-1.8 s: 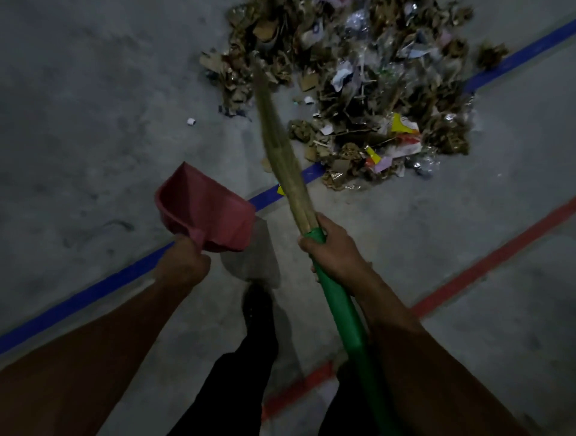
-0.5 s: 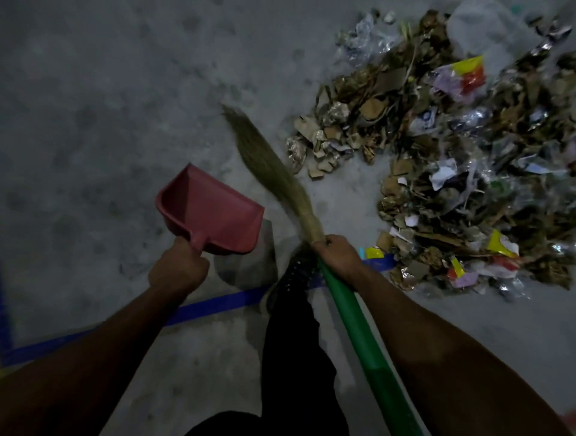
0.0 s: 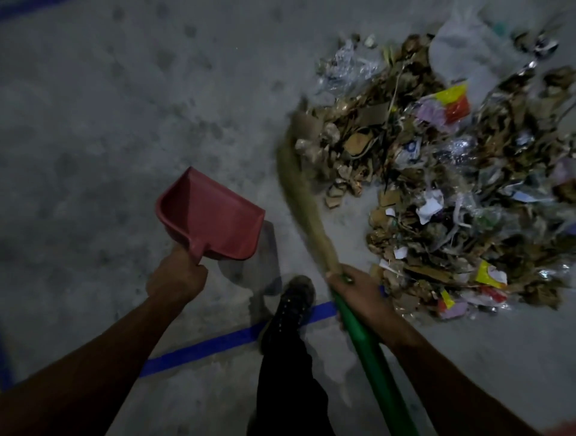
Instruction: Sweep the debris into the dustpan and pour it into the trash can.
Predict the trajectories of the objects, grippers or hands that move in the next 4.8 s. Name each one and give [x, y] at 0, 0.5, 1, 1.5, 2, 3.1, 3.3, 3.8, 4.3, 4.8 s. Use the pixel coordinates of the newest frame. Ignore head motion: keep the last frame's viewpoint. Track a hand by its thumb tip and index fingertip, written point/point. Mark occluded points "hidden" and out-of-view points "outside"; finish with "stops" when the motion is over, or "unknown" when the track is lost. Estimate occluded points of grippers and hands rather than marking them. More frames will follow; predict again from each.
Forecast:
red plastic dustpan: [210, 217] [233, 168] [241, 118] [236, 49] [244, 50] [254, 31] [259, 35] [271, 45] [275, 71] [299, 164]
grass broom with green handle: [335, 274] [350, 197] [394, 201] [304, 162] [325, 113] [357, 80] [380, 114] [394, 154] [385, 223] [398, 287]
pile of cardboard, paper and plastic scraps: [450, 171] [443, 164] [465, 174] [464, 173] [460, 179] [478, 178] [480, 187] [478, 189] [463, 198] [463, 198]
left hand: [196, 267]/[187, 258] [221, 210]/[210, 196] [215, 154]/[212, 137] [202, 77]/[203, 59] [208, 74]/[213, 58] [217, 56]/[216, 44] [220, 58]/[222, 46] [230, 67]/[234, 55] [228, 91]/[231, 80] [256, 186]/[255, 176]
right hand: [327, 274]/[326, 277] [347, 188]/[344, 199] [398, 194]/[381, 201] [305, 157]/[296, 157] [320, 97]/[319, 108] [356, 65]/[352, 77] [381, 106]/[376, 121] [398, 150]/[385, 159] [362, 224]/[395, 221] [375, 295]/[389, 288]

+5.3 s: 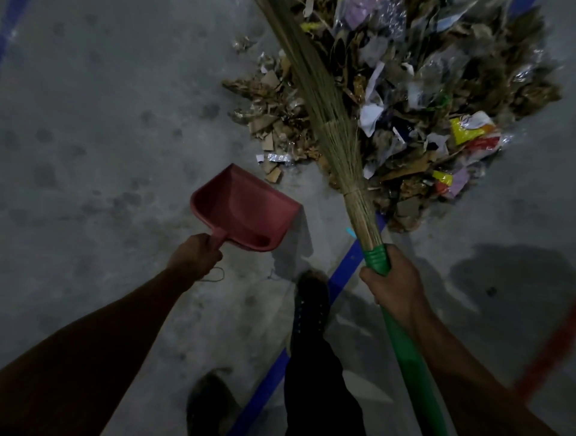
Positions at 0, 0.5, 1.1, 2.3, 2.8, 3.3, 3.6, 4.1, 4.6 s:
red plastic dustpan: [245, 209] [269, 169] [283, 141] [264, 124] [280, 115] [283, 119] [284, 122] [280, 118] [238, 75]
grass broom with green handle: [374, 250] [384, 192] [410, 135] [376, 71] [367, 113] [373, 113] [368, 129] [395, 146] hidden
pile of cardboard, paper and plastic scraps: [396, 90] [396, 90] [384, 76] [375, 70] [393, 64] [396, 60] [395, 62] [342, 43] [342, 43]
left hand: [221, 251]/[217, 253] [250, 196]/[240, 198] [261, 153]/[253, 155] [250, 137]/[238, 140] [265, 121]/[258, 120] [275, 127]/[259, 134] [276, 129]/[259, 135] [266, 138]/[246, 145] [160, 184]/[122, 140]
right hand: [365, 272]/[368, 260] [367, 200]/[380, 198] [397, 144]/[419, 132] [369, 86]/[384, 71] [364, 122]/[375, 113] [365, 125]/[379, 114] [362, 137]/[372, 127] [383, 157]/[405, 134] unknown

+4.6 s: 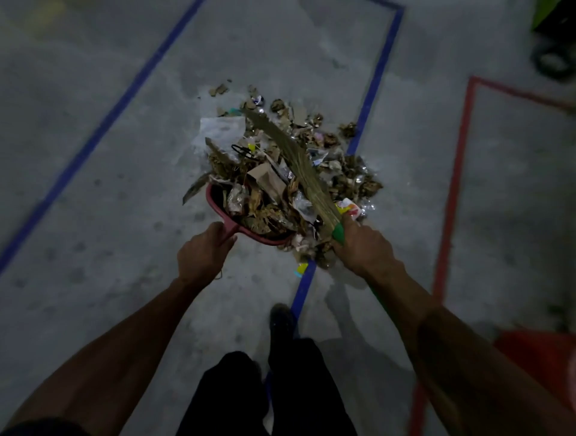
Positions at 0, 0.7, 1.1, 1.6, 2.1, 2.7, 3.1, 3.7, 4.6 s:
red plastic dustpan: [245, 216] [264, 327] [417, 383] outside outside outside outside outside outside
grass broom with green handle: [338, 231] outside outside outside outside outside outside outside outside
left hand: [233, 235]/[221, 230] [231, 359]/[220, 337] [383, 414]/[369, 376] outside outside outside outside outside outside
right hand: [332, 237]/[343, 217] outside/[417, 412] outside outside outside outside outside outside outside

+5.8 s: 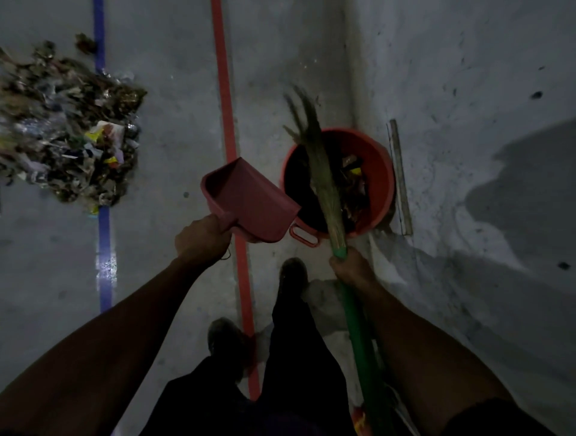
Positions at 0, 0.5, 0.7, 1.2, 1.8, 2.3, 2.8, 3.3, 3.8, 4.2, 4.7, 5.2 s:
red plastic dustpan: [249, 201] [213, 246] [184, 278] [101, 323] outside outside [26, 237] [42, 249] [28, 251] [27, 241] [69, 230] [84, 217]
grass broom with green handle: [340, 253] [332, 317] [315, 357] [257, 354] [140, 314] [72, 252] [136, 249] [94, 232] [80, 225] [35, 173] [71, 154] [94, 148]
left hand: [227, 225]/[214, 232] [187, 269]/[181, 264] [160, 302]/[149, 290] [84, 359]/[77, 347] outside outside [21, 280]/[22, 285] [41, 285]/[40, 289] [29, 283]/[29, 287] [29, 266]/[30, 273] [76, 252]/[73, 255] [92, 237]/[95, 241]
right hand: [332, 256]/[339, 251] [317, 324]/[334, 313] [297, 365]/[312, 349] [242, 366]/[255, 345] [124, 332]/[149, 324] [57, 269]/[84, 256] [125, 257]/[136, 258] [92, 239]/[90, 239] [77, 234]/[78, 234] [34, 184]/[39, 178] [74, 162]/[70, 150] [98, 156]/[94, 147]

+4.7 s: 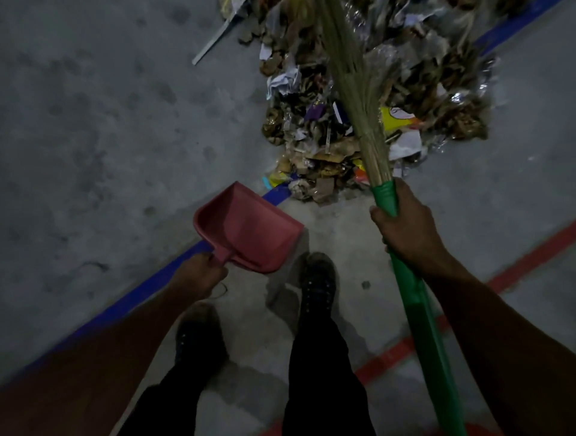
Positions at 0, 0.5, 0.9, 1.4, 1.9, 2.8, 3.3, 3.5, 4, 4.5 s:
red plastic dustpan: [248, 228] [272, 216] [293, 187] [300, 170] [304, 158] [307, 152] [315, 150] [311, 151] [319, 161] [322, 160]
grass broom with green handle: [383, 188] [405, 198] [406, 188] [423, 139] [396, 169] [432, 159] [443, 173] [475, 170] [430, 196] [445, 199]
pile of cardboard, paper and plastic scraps: [364, 76] [364, 76] [364, 76] [352, 72] [344, 65] [348, 57] [349, 69] [351, 68] [342, 64] [339, 68]
left hand: [224, 271]/[218, 275] [254, 257]/[249, 257] [280, 216]/[272, 217] [286, 189]/[275, 192] [286, 164]/[274, 163] [296, 162]/[283, 158] [301, 158]/[292, 152] [292, 161]/[285, 149] [302, 168]/[295, 153] [307, 168]/[292, 165]
right hand: [374, 205]/[386, 176] [393, 213]/[403, 192] [397, 201]/[408, 179] [412, 156]/[424, 143] [388, 180]/[398, 162] [427, 173]/[434, 166] [431, 184]/[452, 160] [460, 183]/[478, 169] [419, 206]/[433, 192] [430, 208]/[451, 191]

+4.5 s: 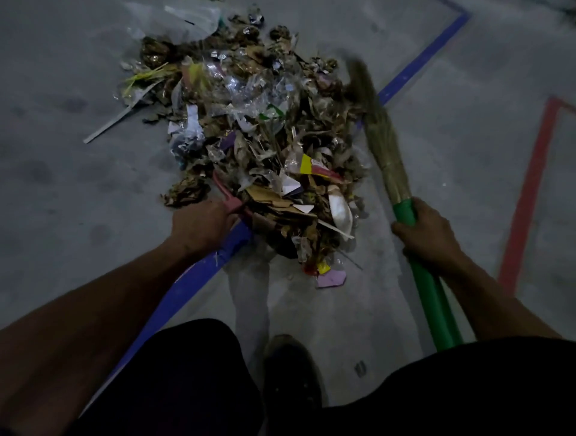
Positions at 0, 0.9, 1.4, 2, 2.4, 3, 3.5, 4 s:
red plastic dustpan: [254, 200] [242, 193] [247, 198] [266, 157] outside hidden hidden hidden
grass broom with green handle: [403, 209] [369, 231] [337, 248] [406, 230] outside hidden hidden hidden
pile of cardboard, paper and plastic scraps: [252, 126] [241, 128] [245, 127] [241, 111] stops
left hand: [236, 212]/[217, 215] [217, 208]/[202, 201] [226, 209]/[204, 208] [230, 176]/[196, 175] outside unknown
right hand: [393, 223]/[404, 201] [360, 246]/[366, 227] [332, 264]/[340, 230] [403, 248]/[400, 212] outside unknown

